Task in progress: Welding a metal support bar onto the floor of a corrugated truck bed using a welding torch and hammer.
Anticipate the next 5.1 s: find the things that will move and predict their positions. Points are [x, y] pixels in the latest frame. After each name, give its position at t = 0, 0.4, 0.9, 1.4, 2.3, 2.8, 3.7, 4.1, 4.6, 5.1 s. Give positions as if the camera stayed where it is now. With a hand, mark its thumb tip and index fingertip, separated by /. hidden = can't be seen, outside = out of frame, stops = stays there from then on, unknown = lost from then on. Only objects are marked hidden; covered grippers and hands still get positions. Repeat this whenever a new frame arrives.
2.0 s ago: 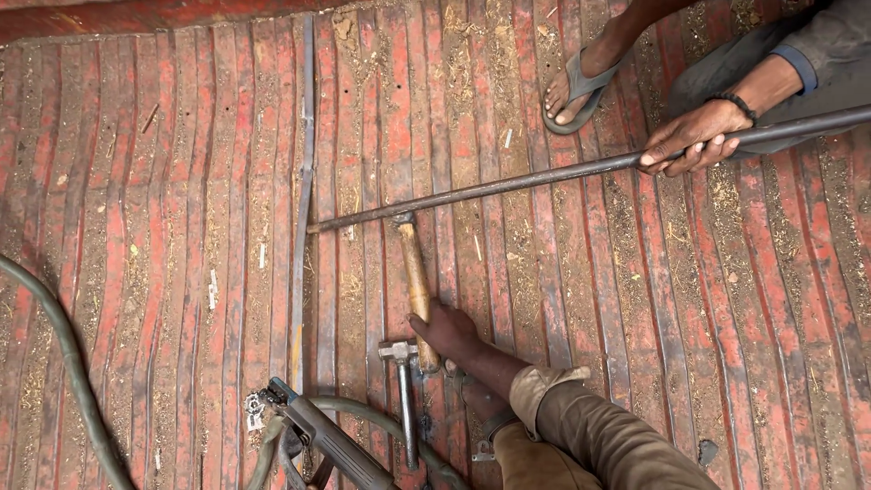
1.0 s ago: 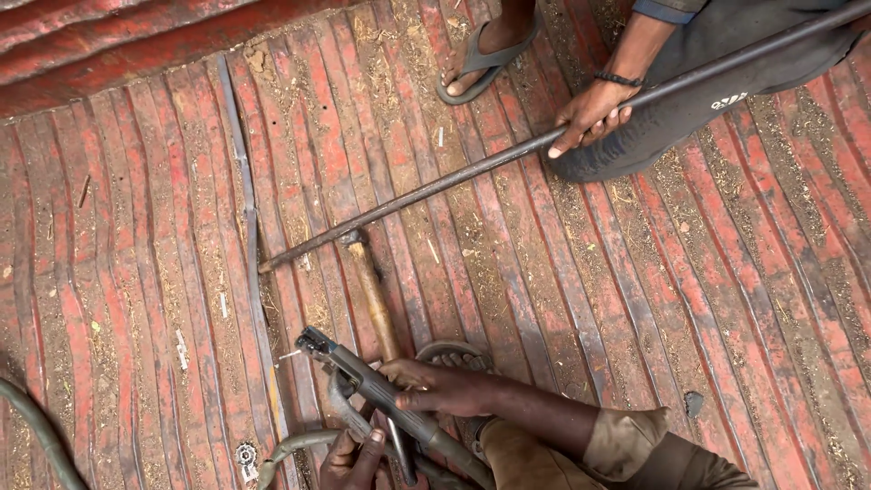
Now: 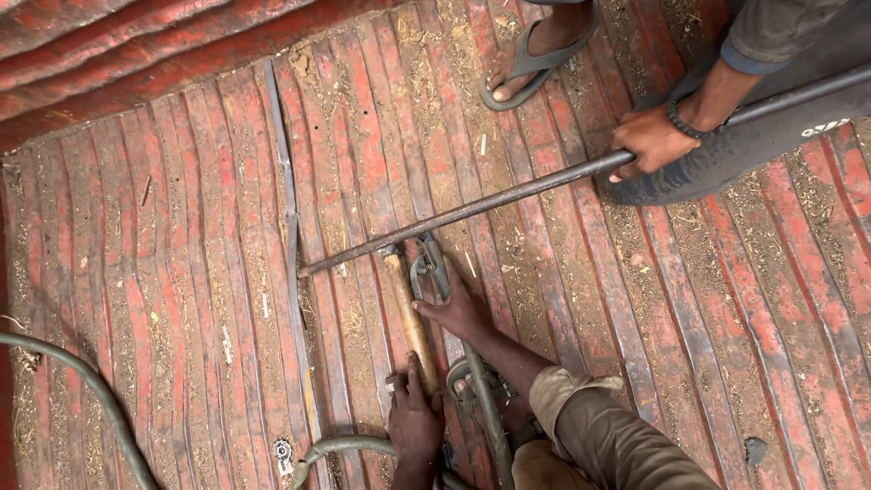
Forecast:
wooden-handled hammer: [410, 316] [410, 316] [410, 316] [410, 316] [410, 316] [410, 316] [406, 294] stops
welding electrode holder with cable: [438, 279] [430, 270] [426, 270] [424, 267] [427, 264] [425, 263] [431, 261] [428, 270] stops
left hand: [439, 394]/[407, 358] [428, 426]/[378, 393] [440, 451]/[402, 416] [434, 461]/[405, 431] [432, 438]/[404, 407] [443, 443]/[400, 407] [430, 300]/[403, 281] [426, 296]/[418, 290] [422, 297]/[417, 289] [420, 299]/[424, 294]
right hand: [413, 306]/[450, 251] [411, 308]/[444, 249] [406, 306]/[441, 249] [407, 307]/[438, 251] [411, 309]/[442, 243] [411, 307]/[439, 243] [428, 279]/[443, 240] [430, 309]/[445, 248] stops

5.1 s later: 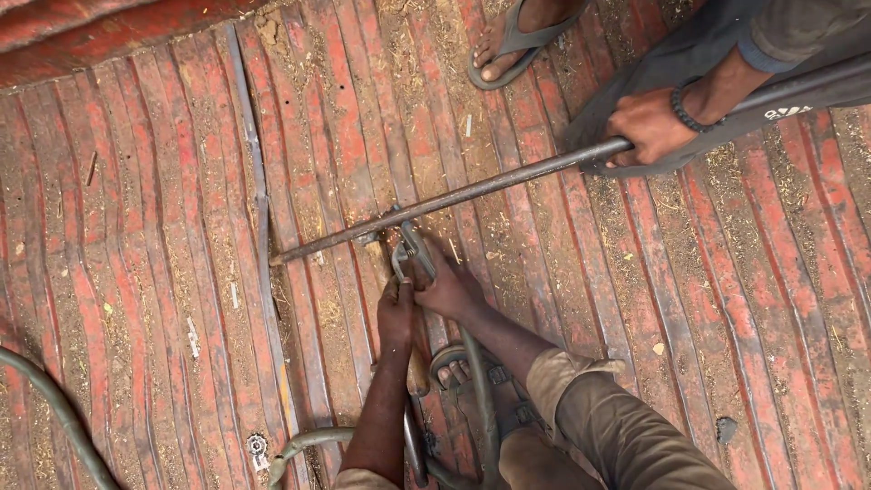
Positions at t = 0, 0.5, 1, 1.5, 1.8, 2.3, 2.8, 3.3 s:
wooden-handled hammer: [388, 276] [388, 275] [387, 276] [388, 277] [386, 279] [386, 278] [393, 301] [393, 302]
left hand: [405, 281]/[408, 275] [405, 281]/[409, 279] [406, 283]/[414, 281] [403, 284]/[414, 290] [407, 285]/[406, 278] [405, 286]/[403, 284] [408, 312]/[367, 300] [418, 334]/[381, 311]

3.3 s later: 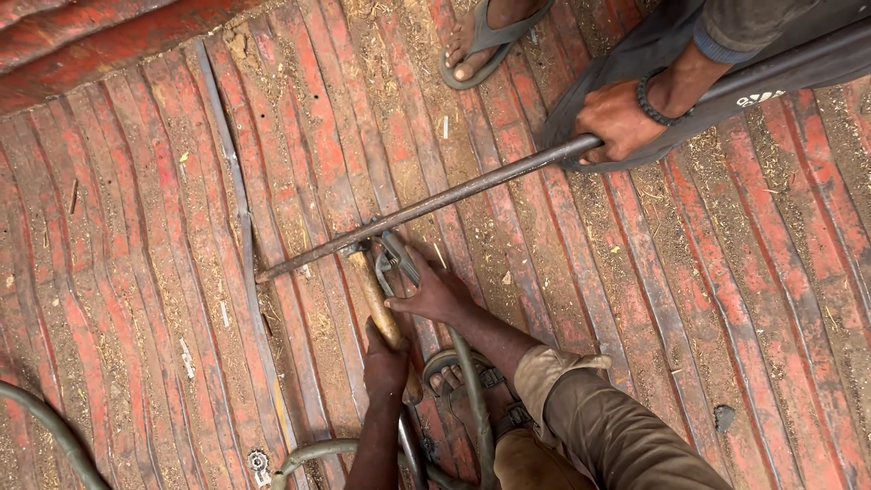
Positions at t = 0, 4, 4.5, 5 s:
wooden-handled hammer: [380, 308] [373, 192] [376, 189] [474, 276]
welding electrode holder with cable: [400, 261] hidden hidden [383, 442]
right hand: [389, 309]/[414, 241] [385, 242]/[397, 231] [381, 235]/[389, 226] [487, 304]/[491, 308]

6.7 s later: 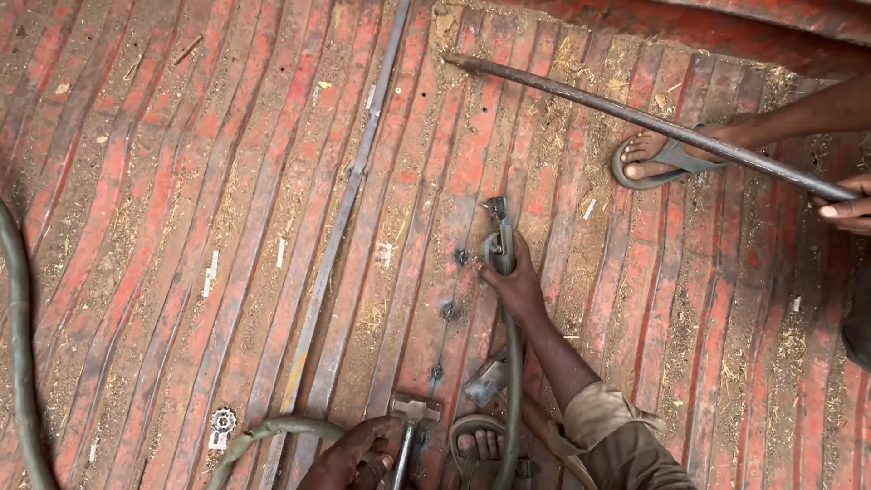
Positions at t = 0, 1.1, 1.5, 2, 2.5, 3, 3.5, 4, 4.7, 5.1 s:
left hand: [389, 449]/[393, 418] [393, 465]/[391, 416] [393, 466]/[394, 416] [391, 469]/[388, 417] stops

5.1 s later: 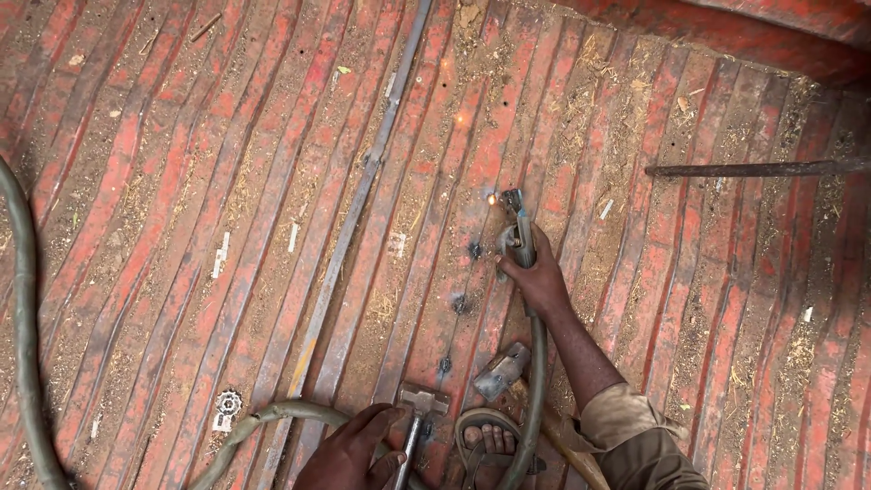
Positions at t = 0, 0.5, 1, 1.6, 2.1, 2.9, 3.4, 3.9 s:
welding electrode holder with cable: [521, 238] [514, 238] [519, 236] [529, 236] [816, 112] [458, 262] [418, 241] hidden
left hand: [397, 460]/[398, 405] [400, 459]/[401, 404] [401, 458]/[398, 405] [389, 461]/[387, 404] [296, 461]/[287, 419] outside outside outside
right hand: [498, 261]/[533, 222] [492, 264]/[525, 223] [495, 262]/[529, 222] [502, 265]/[537, 223] outside/[784, 117] [464, 307]/[437, 215] [425, 272]/[402, 248] unknown

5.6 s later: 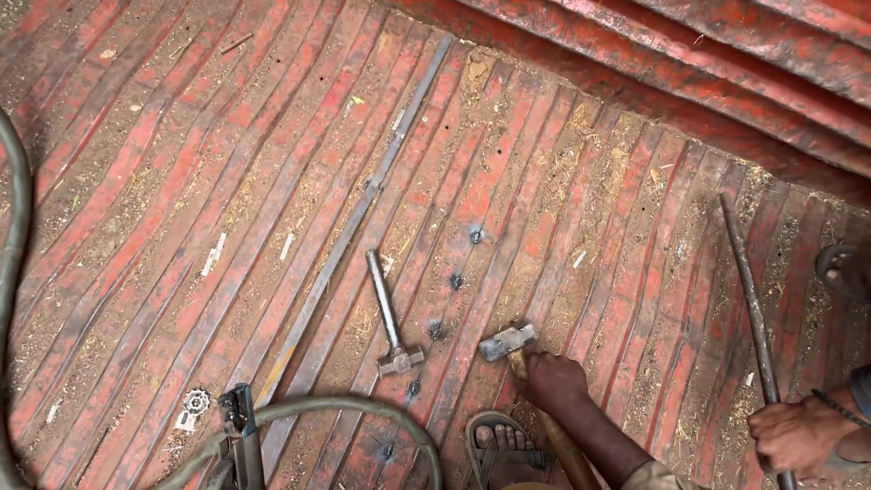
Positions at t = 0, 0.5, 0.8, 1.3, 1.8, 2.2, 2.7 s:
small steel-handled hammer: [388, 317] [398, 315] [490, 284] [532, 211] [534, 229] [513, 214] [574, 184]
welding electrode holder with cable: hidden hidden hidden [349, 277] [336, 269] [311, 295] [325, 274]
right hand: [509, 380]/[519, 360] [414, 327]/[393, 320] [489, 290]/[493, 286] [527, 240]/[539, 232] [523, 254]/[534, 254] [508, 240]/[522, 232] [538, 217]/[543, 217]

